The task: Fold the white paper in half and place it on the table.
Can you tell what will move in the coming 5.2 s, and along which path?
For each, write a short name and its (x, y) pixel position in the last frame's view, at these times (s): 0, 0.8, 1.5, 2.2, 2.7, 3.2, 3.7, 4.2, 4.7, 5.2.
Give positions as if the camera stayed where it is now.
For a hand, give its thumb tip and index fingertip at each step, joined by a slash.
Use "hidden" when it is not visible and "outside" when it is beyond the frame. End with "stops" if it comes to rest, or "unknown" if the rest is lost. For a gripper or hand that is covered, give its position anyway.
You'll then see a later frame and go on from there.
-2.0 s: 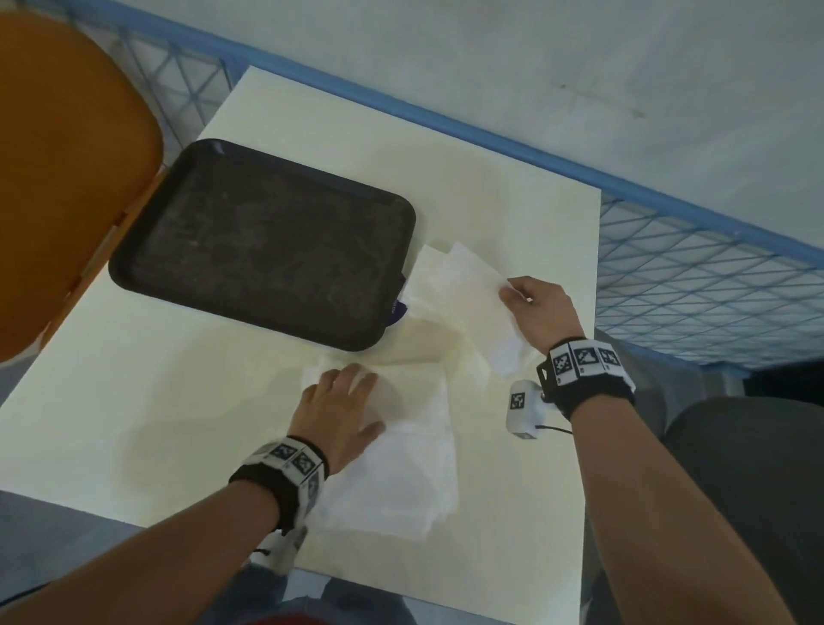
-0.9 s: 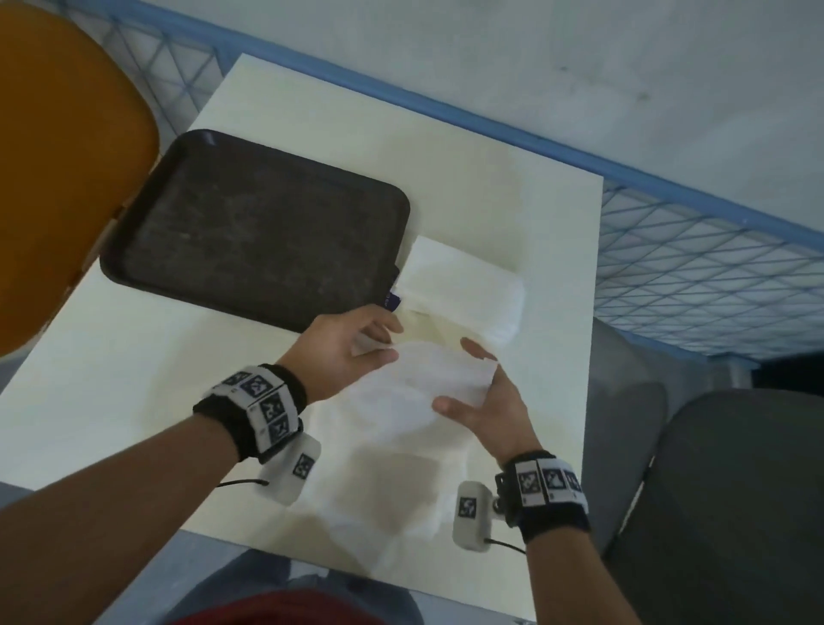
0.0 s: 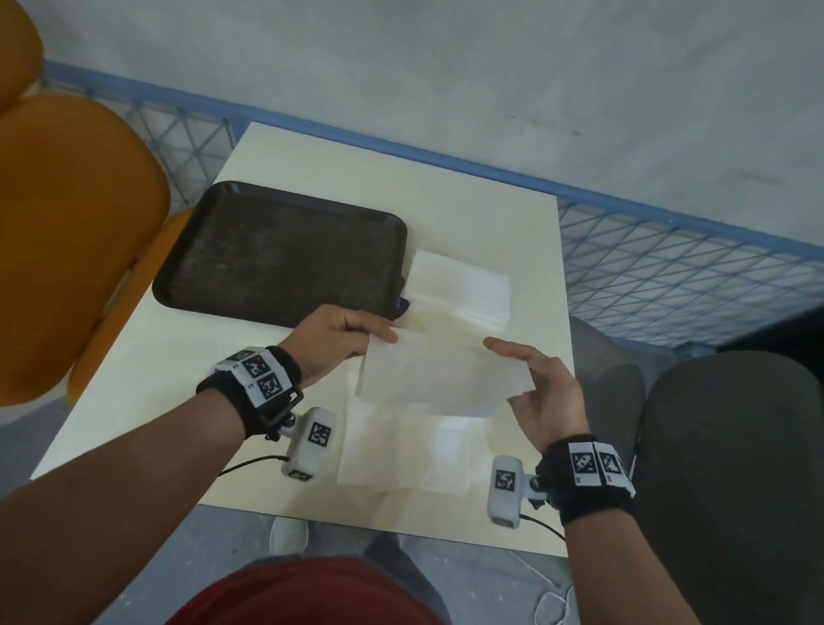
white paper napkin: (438, 375) (412, 423) (428, 404) (451, 285) (458, 280) stops
white paper napkin: hidden hidden hidden (420, 413) (435, 366) (444, 371) (432, 371) (417, 408) (418, 406) (434, 393)
left hand: (369, 349)/(392, 343) (387, 428)/(409, 400) (402, 364)/(406, 357) (392, 374)/(393, 364) (404, 328)/(402, 328) (405, 357)/(408, 333) (377, 336)/(395, 332) (350, 382)/(379, 371) (384, 401)/(404, 379) (395, 375)/(396, 359)
right hand: (520, 362)/(495, 353) (404, 444)/(416, 407) (467, 381)/(460, 378) (467, 264)/(466, 258) (474, 365)/(461, 319) (478, 363)/(480, 362) (516, 377)/(503, 369) (474, 403)/(474, 380) (427, 424)/(447, 394) (457, 382)/(447, 379)

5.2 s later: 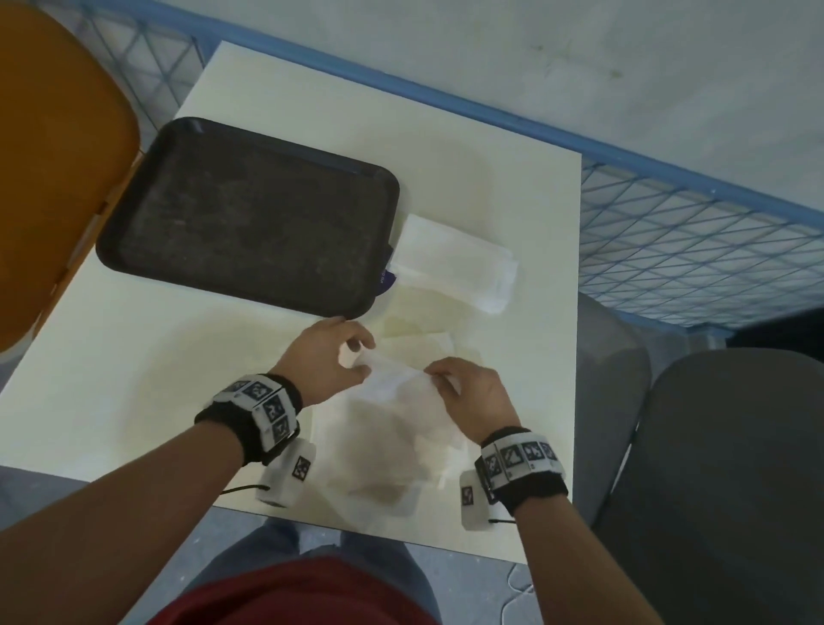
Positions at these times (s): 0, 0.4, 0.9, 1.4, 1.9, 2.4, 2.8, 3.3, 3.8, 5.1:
white paper napkin: (402, 401) (450, 281) (443, 261) (443, 261) (443, 261) (443, 261) (443, 261) (443, 261) (443, 261) hidden
white paper napkin: hidden (388, 408) (388, 408) (382, 398) (400, 348) (405, 342) (404, 380) (390, 411) (378, 404) (446, 261)
left hand: (367, 366)/(369, 347) (343, 364)/(339, 352) (347, 353)/(350, 349) (351, 342)/(351, 341) (378, 348)/(374, 306) (358, 322)/(370, 310) (345, 342)/(359, 341) (310, 369)/(344, 364) (346, 392)/(377, 366) (339, 355)/(340, 351)
right hand: (439, 375)/(429, 371) (478, 268)/(478, 268) (439, 256)/(443, 246) (419, 358)/(419, 338) (437, 350)/(446, 347) (447, 376)/(456, 339) (489, 379)/(475, 375) (455, 390)/(459, 374) (373, 431)/(392, 384) (468, 242)/(473, 230)

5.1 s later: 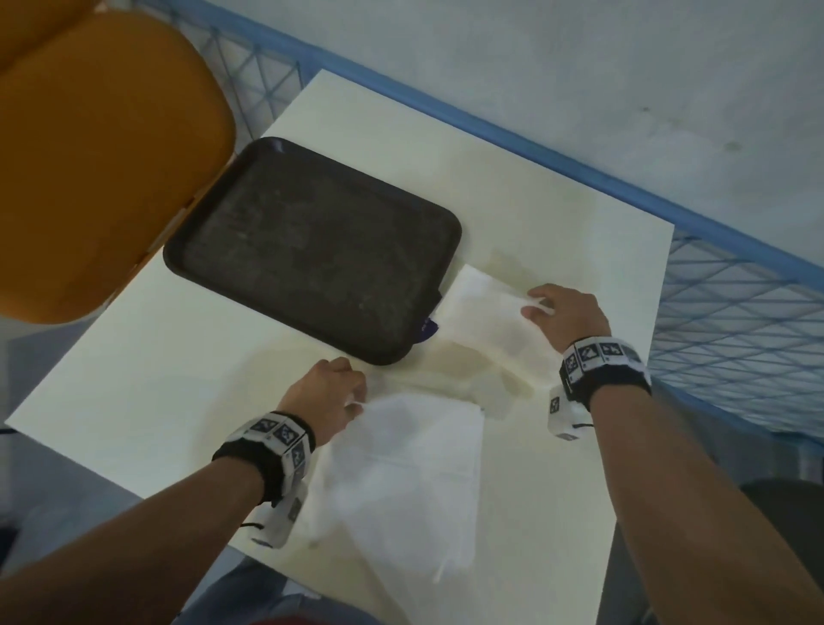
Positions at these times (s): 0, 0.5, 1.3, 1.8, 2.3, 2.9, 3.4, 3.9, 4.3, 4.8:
white paper napkin: (404, 474) (411, 422) (405, 474) (398, 470) (409, 470) (486, 401) (498, 329) stops
white paper napkin: hidden hidden hidden hidden hidden (402, 472) (402, 472) (394, 463) (396, 459) (432, 419)
left hand: (362, 402)/(363, 397) (386, 368)/(398, 367) (341, 408)/(365, 414) (356, 451)/(394, 427) (368, 440)/(386, 429) (358, 400)/(368, 372) (362, 385)/(361, 388) (361, 398)/(369, 396) (385, 403)/(390, 398) (370, 410)/(387, 389)
right hand: (524, 306)/(532, 293) (471, 445)/(501, 387) (500, 495)/(486, 481) (446, 488)/(464, 458) (451, 500)/(490, 474) (515, 388)/(510, 378) (518, 303)/(522, 285) (417, 436)/(427, 402) (426, 437)/(445, 397) (469, 442)/(469, 435)

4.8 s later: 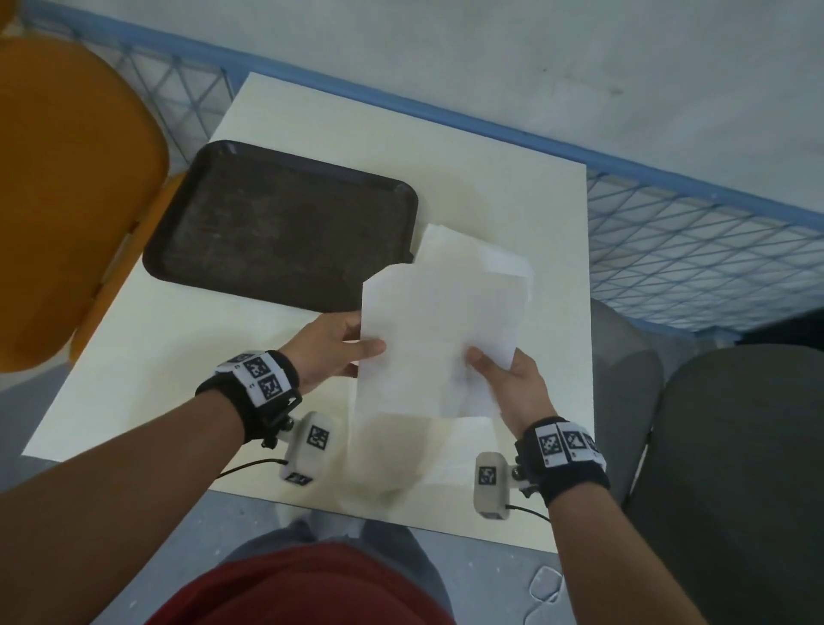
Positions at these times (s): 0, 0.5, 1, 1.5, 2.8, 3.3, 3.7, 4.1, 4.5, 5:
white paper napkin: (438, 341) (427, 389) (415, 414) (413, 406) (470, 265) stops
white paper napkin: hidden hidden hidden hidden (426, 404) (441, 341) (439, 327) (424, 374) (427, 415) (416, 413)
left hand: (387, 344)/(395, 326) (368, 352)/(394, 349) (347, 377)/(381, 375) (397, 414)/(407, 382) (384, 351)/(381, 347) (410, 295)/(419, 295) (402, 301)/(393, 277) (372, 348)/(386, 338) (351, 386)/(385, 383) (399, 424)/(416, 387)
right hand: (472, 350)/(470, 347) (509, 372)/(498, 372) (474, 398)/(478, 385) (408, 428)/(422, 391) (495, 242)/(495, 246) (493, 333)/(498, 285) (477, 342)/(475, 340) (498, 376)/(485, 367) (485, 396)/(494, 377) (406, 436)/(418, 396)

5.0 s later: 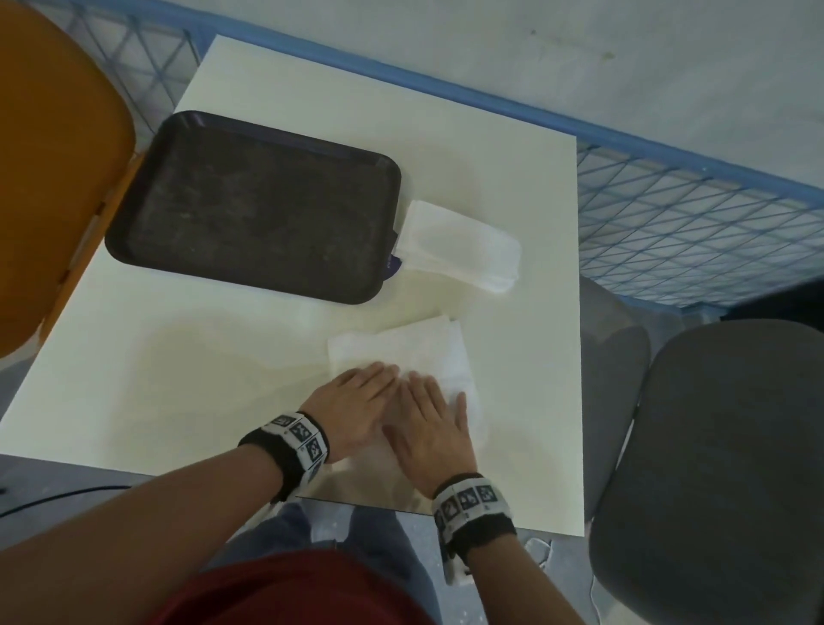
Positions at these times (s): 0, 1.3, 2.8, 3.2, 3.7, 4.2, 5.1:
white paper napkin: (402, 397) (449, 243) (457, 244) (457, 244) (457, 244) (457, 244) hidden
white paper napkin: hidden (410, 395) (417, 356) (397, 390) (394, 389) (411, 383) (448, 243)
left hand: (384, 409)/(401, 371) (372, 348)/(367, 335) (360, 324)/(374, 312) (328, 353)/(366, 343) (369, 382)/(390, 346) (381, 352)/(382, 349) (362, 341)/(362, 321)
right hand: (392, 420)/(403, 380) (469, 217)/(469, 215) (479, 356)/(473, 350) (465, 381)/(469, 368) (409, 387)/(417, 353) (439, 387)/(465, 359) (470, 228)/(469, 217)

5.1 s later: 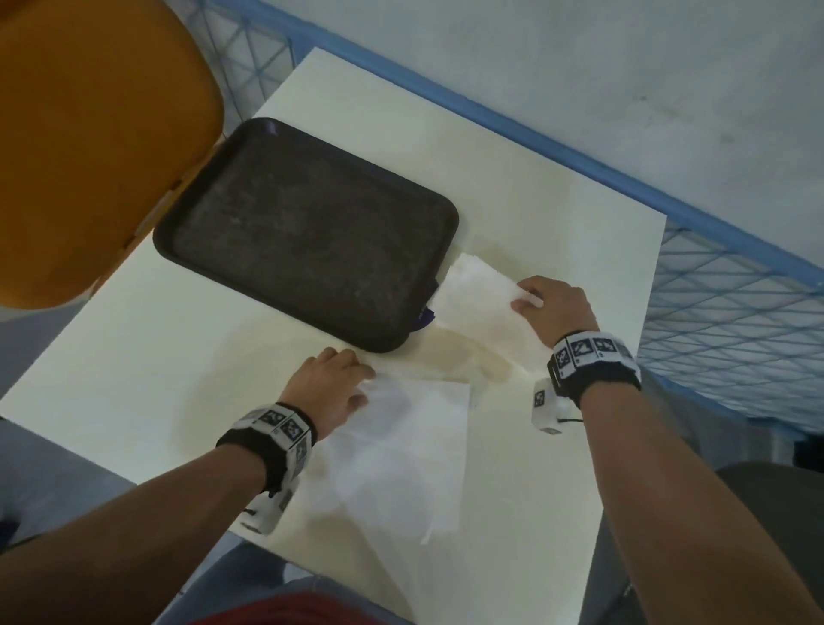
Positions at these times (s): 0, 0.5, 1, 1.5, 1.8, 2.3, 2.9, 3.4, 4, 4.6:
white paper napkin: (393, 451) (395, 448) (384, 450) (406, 428) (411, 426) (395, 468) (387, 470) (395, 459) (477, 389) (488, 307)
left hand: (369, 395)/(376, 372) (368, 397)/(365, 391) (364, 397)/(367, 390) (395, 397)/(399, 359) (371, 408)/(375, 402) (341, 412)/(370, 422) (368, 475)/(391, 427) (372, 437)/(381, 417) (358, 389)/(370, 363) (369, 382)/(369, 372)
right hand: (517, 301)/(519, 287) (431, 414)/(444, 387) (452, 414)/(450, 409) (447, 431)/(461, 420) (453, 451)/(467, 428) (487, 476)/(470, 471) (403, 475)/(429, 437) (427, 487)/(457, 455) (506, 366)/(500, 359) (518, 301)/(521, 293)

